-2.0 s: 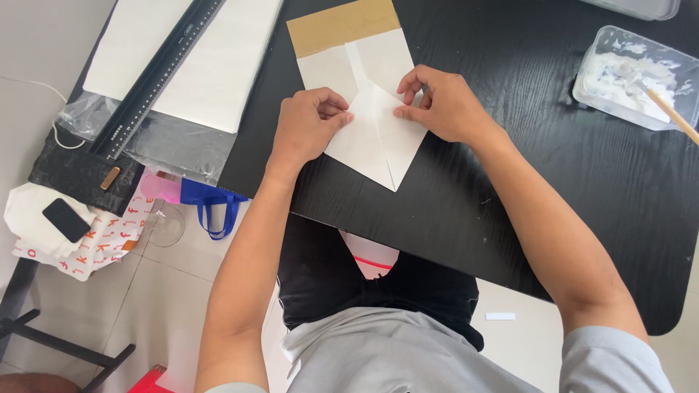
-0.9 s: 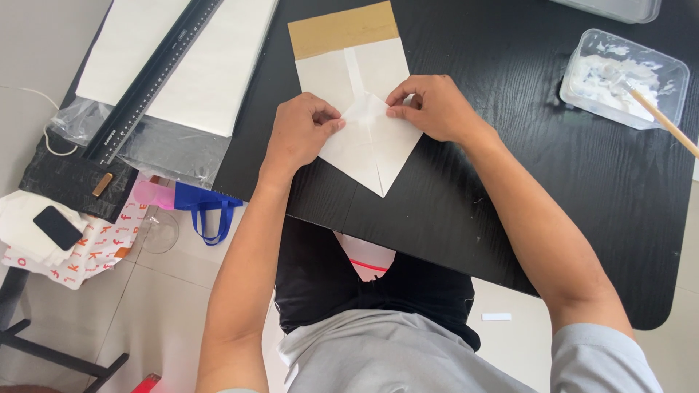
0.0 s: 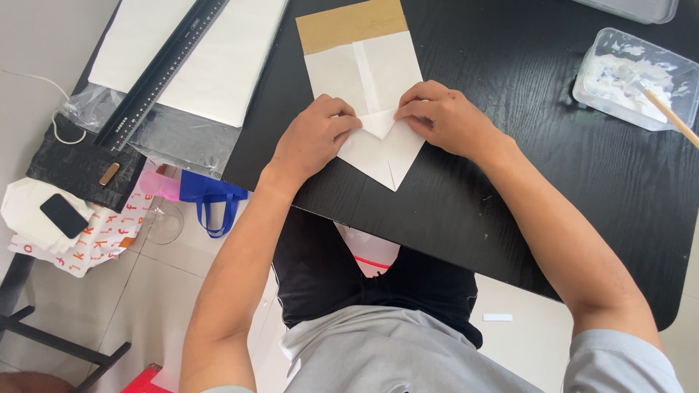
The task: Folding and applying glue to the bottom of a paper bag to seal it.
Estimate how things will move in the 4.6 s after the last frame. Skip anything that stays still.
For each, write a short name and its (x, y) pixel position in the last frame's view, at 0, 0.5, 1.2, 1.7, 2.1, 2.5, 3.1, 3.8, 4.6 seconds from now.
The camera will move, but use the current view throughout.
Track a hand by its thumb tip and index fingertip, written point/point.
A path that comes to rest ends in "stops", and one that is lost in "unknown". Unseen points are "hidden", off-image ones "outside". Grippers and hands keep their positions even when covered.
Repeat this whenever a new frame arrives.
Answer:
left hand: (348, 127)/(356, 128) (351, 132)/(366, 138) (352, 135)/(370, 140) (354, 133)/(374, 122) (359, 132)/(379, 117) (368, 113)/(370, 111) (333, 140)/(345, 125) (351, 147)/(370, 138) (355, 148)/(371, 140)
right hand: (408, 118)/(403, 118) (419, 124)/(400, 129) (417, 134)/(390, 142) (420, 134)/(399, 131) (423, 135)/(389, 127) (424, 133)/(396, 128) (427, 129)/(401, 119) (435, 125)/(400, 128) (429, 132)/(397, 135)

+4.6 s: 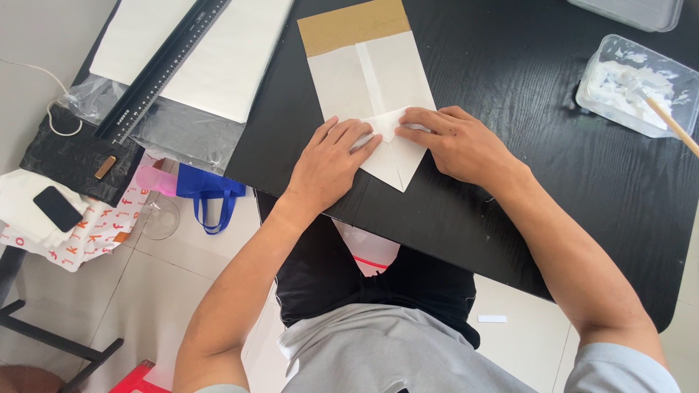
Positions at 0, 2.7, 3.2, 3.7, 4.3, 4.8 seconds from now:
wooden-handled glue brush: (673, 124) hidden hidden (611, 77) (499, 142) (482, 147)
left hand: (362, 147)/(377, 140) (356, 128)/(364, 113) (356, 129)/(363, 114) (353, 128)/(361, 114) (350, 132)/(356, 116) (350, 133)/(354, 120)

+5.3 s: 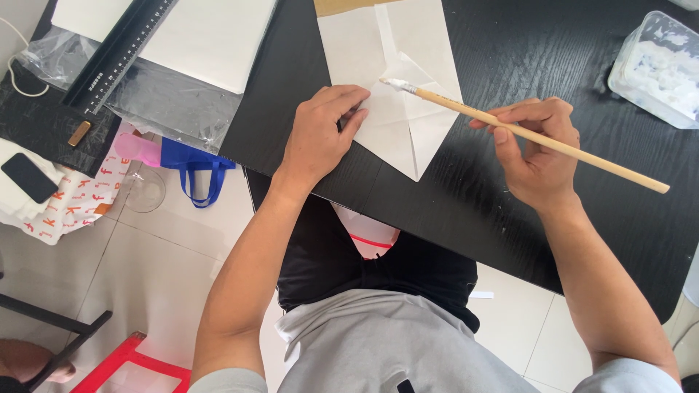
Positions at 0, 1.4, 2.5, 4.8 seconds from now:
white paper bag with brown top band: (390, 73) (390, 74) (390, 75) (398, 57)
wooden-handled glue brush: (525, 133) (528, 133) (515, 146) hidden
left hand: (363, 110)/(369, 95) (364, 111)/(368, 100) (364, 111)/(358, 109) (371, 107)/(368, 109)
right hand: (495, 125)/(505, 119) (503, 121)/(512, 119) (491, 132)/(498, 134) unknown

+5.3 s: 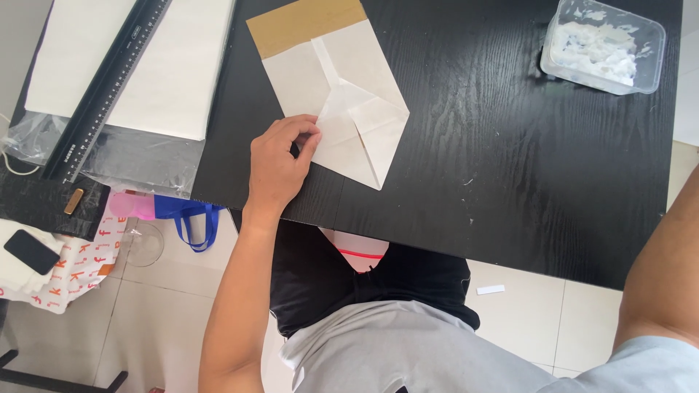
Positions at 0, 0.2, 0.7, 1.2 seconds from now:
wooden-handled glue brush: hidden hidden (502, 33) (429, 3)

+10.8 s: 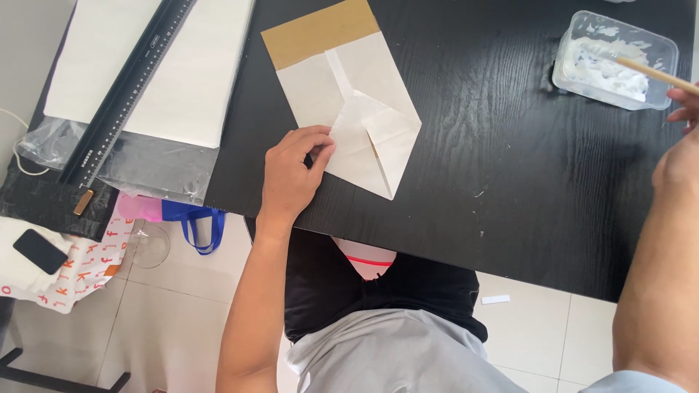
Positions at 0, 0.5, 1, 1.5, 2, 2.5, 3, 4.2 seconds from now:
wooden-handled glue brush: (660, 75) (652, 92) (647, 95) stops
right hand: outside/(690, 85) (691, 108)/(681, 105) (681, 110)/(671, 119) (663, 123)/(668, 131) (502, 155)/(511, 153) (395, 130)/(400, 107) (377, 149)/(385, 112) (374, 137)/(391, 102)

